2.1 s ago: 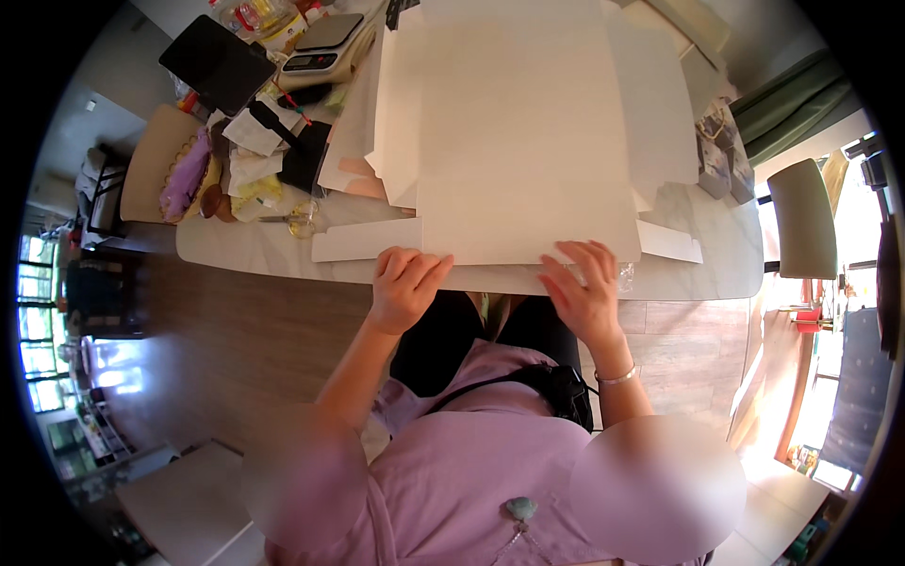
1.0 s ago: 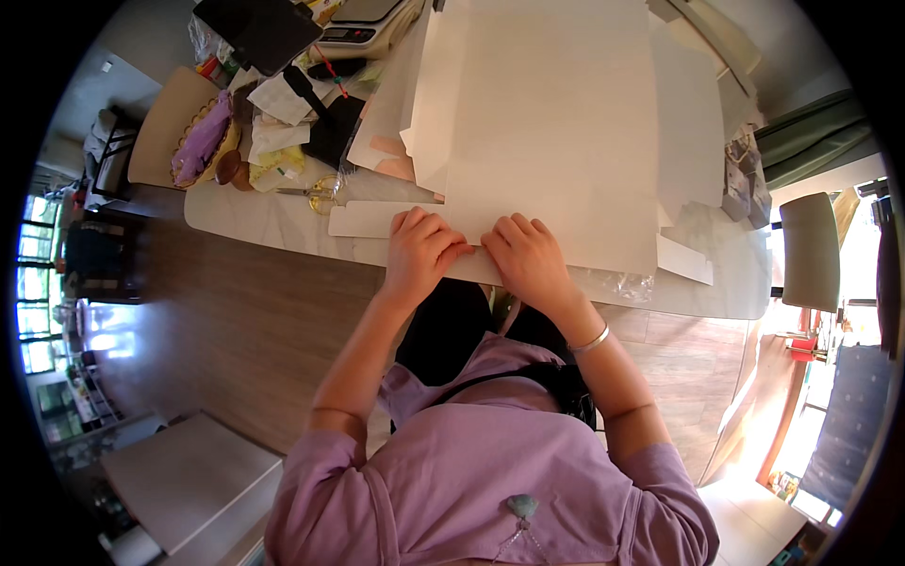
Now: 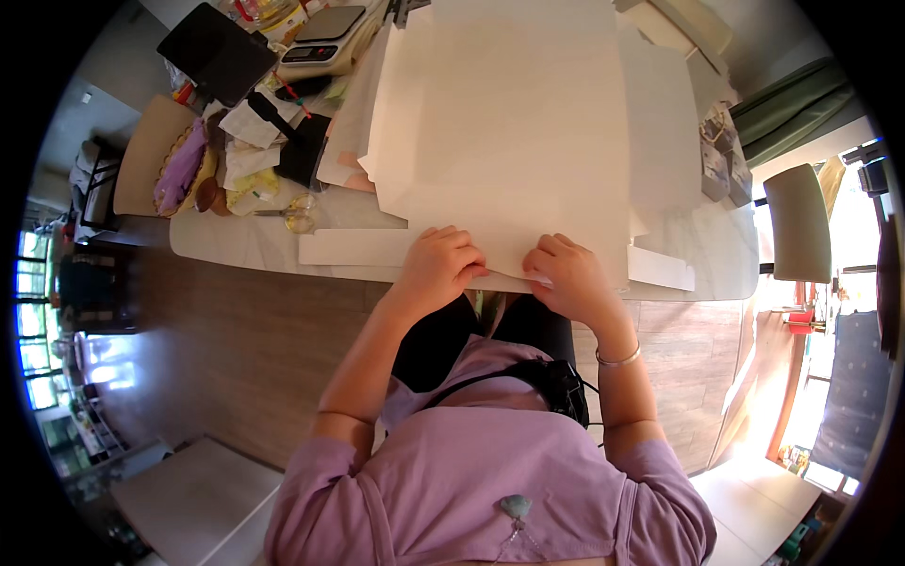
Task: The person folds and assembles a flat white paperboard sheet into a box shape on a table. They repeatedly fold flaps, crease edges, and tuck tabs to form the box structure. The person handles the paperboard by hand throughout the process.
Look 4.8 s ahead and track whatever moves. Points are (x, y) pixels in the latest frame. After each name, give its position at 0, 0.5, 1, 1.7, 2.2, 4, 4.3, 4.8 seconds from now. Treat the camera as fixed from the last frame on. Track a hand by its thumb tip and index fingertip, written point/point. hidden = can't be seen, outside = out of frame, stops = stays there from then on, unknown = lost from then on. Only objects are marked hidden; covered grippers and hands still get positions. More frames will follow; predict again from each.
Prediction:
left hand: (486, 273)/(479, 266) (512, 279)/(504, 274) (533, 276)/(531, 273) (548, 276)/(536, 274) (546, 272)/(531, 274) (528, 284)/(512, 276) (467, 273)/(453, 268) (466, 265)/(463, 258)
right hand: (530, 274)/(535, 272) (545, 281)/(545, 278) (556, 280)/(557, 278) (589, 287)/(599, 286) (584, 282)/(595, 282) (552, 303)/(544, 281) (536, 306)/(529, 272) (487, 319)/(490, 264)

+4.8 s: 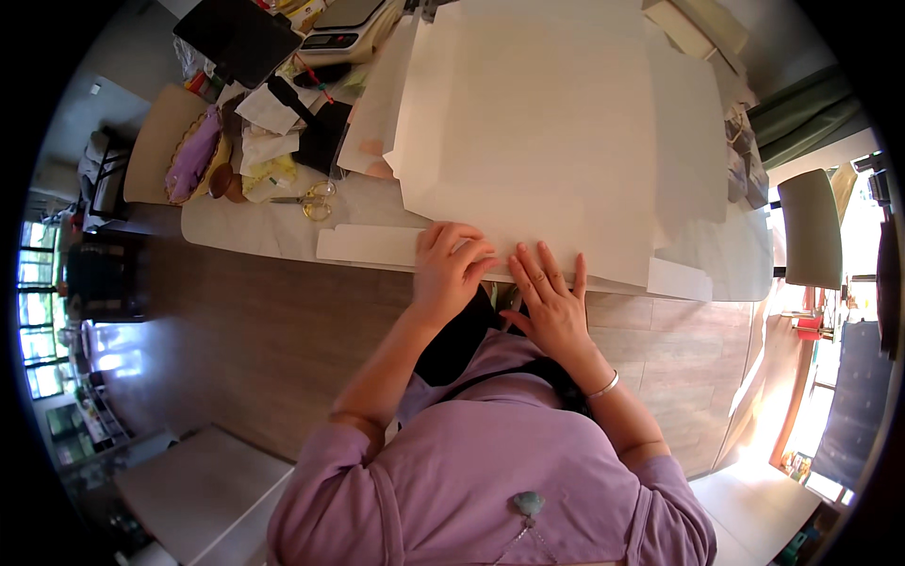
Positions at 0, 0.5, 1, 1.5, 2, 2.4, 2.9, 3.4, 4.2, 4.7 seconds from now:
white paperboard box sheet: (546, 120) (546, 121) (560, 126) (558, 128) (557, 124) (556, 128) (558, 133) (561, 135) (562, 128) (559, 138)
left hand: (489, 257)/(486, 250) (472, 281)/(473, 262) (462, 278)/(466, 259) (468, 278)/(473, 255) (524, 290)/(535, 269) (539, 288)/(547, 247) (536, 278)/(555, 250) (545, 264)/(550, 262) (551, 264)/(560, 261) (586, 273)/(591, 270)
right hand: (506, 312)/(512, 257) (497, 306)/(483, 262) (546, 317)/(547, 269) (589, 309)/(600, 267) (583, 305)/(582, 271) (608, 300)/(603, 272) (629, 288)/(629, 257) (630, 285)/(627, 267) (629, 273)/(629, 264) (625, 283)/(621, 264)

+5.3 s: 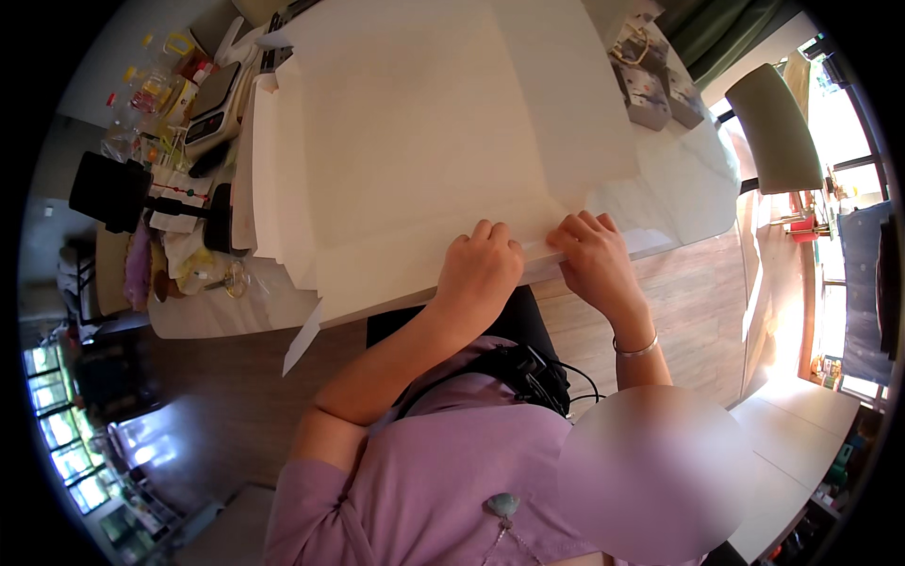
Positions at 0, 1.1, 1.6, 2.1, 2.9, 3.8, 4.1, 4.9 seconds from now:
white paperboard box sheet: (421, 144) (417, 161) (405, 154) (408, 152) (417, 158) (401, 159) (396, 158) (394, 169)
left hand: (493, 264)/(499, 260) (417, 316)/(428, 298) (355, 321)/(362, 301) (367, 328)/(371, 307) (400, 315)/(404, 304) (357, 338)/(357, 315) (311, 352)/(315, 327) (344, 332)/(345, 327)
right hand: (567, 255)/(560, 248) (498, 298)/(485, 289) (508, 282)/(489, 276) (518, 283)/(501, 277) (482, 285)/(473, 284) (421, 303)/(416, 301) (411, 309)/(405, 309) (412, 316)/(409, 320)

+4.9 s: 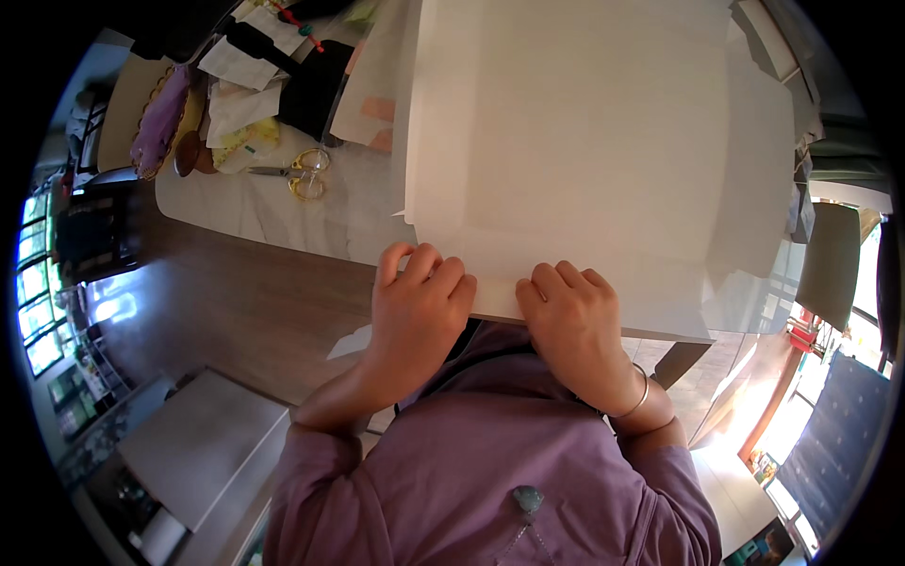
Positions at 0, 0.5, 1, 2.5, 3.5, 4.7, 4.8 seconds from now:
white paperboard box sheet: (598, 144) (598, 140) (605, 127) (609, 119) (608, 111) (612, 125) (612, 125)
left hand: (452, 294)/(459, 290) (472, 295)/(474, 263) (489, 263)/(485, 229) (567, 302)/(615, 266) (492, 286)/(511, 249) (497, 290)/(519, 255) (520, 298)/(548, 260)
right hand: (540, 305)/(543, 312) (538, 288)/(539, 285) (591, 278)/(590, 251) (623, 263)/(659, 202) (503, 330)/(523, 271) (573, 316)/(607, 281) (573, 316)/(607, 281)

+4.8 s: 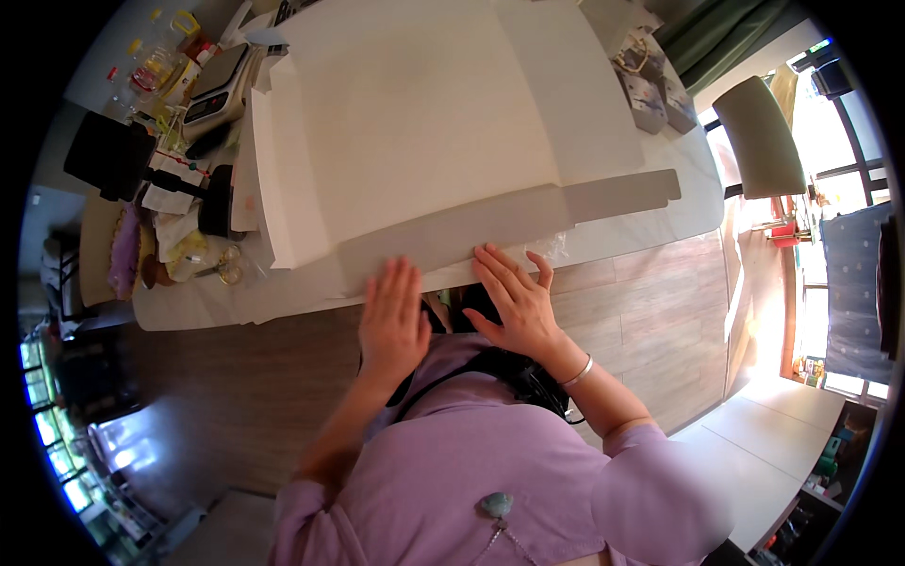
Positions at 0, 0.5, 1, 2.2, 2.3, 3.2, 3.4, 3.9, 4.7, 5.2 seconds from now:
left hand: (421, 312)/(420, 267) (443, 300)/(458, 260) (442, 300)/(457, 259) (386, 317)/(392, 311) (380, 315)/(384, 305) (320, 307)/(324, 294) (329, 301)/(334, 281) (350, 297)/(351, 285) (352, 297)/(356, 289) (359, 276)/(342, 276)
right hand: (472, 307)/(479, 261) (506, 283)/(520, 243) (531, 271)/(543, 234) (514, 286)/(503, 276) (509, 285)/(500, 276) (619, 254)/(603, 234) (624, 240)/(603, 215) (482, 285)/(469, 249) (405, 288)/(400, 282) (412, 263)/(409, 259)

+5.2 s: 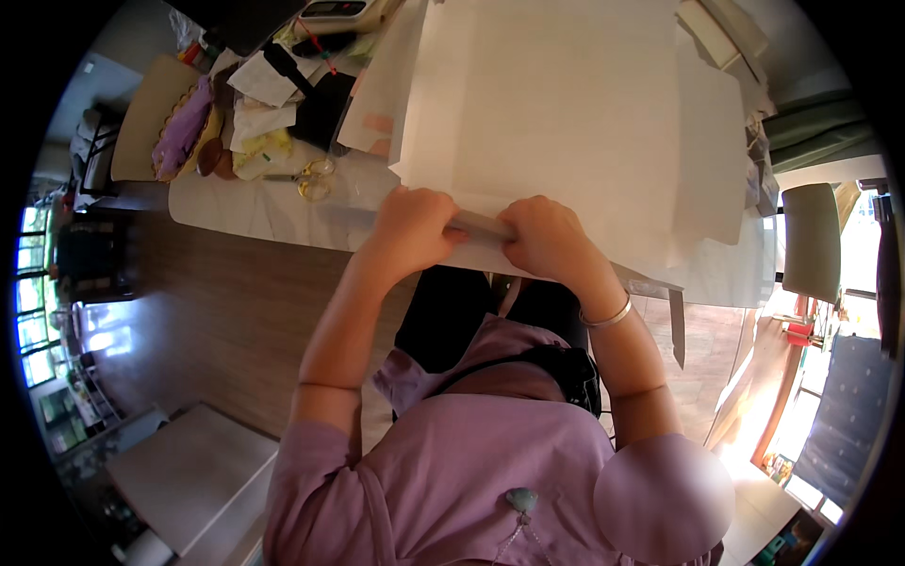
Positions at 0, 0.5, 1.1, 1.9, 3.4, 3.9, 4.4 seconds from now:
white paperboard box sheet: (568, 116) (572, 130) (567, 143) (570, 141) (565, 134) (571, 136) (569, 143)
left hand: (457, 238)/(439, 233) (502, 273)/(513, 262) (490, 272)/(503, 262) (494, 269)/(513, 259) (519, 251)/(521, 216) (561, 263)/(568, 250) (554, 286)/(571, 277)
right hand: (518, 244)/(515, 239) (560, 282)/(554, 271) (705, 310)/(708, 289) (600, 287)/(585, 265) (572, 264)/(571, 237) (649, 278)/(647, 264) (679, 303)/(672, 290)

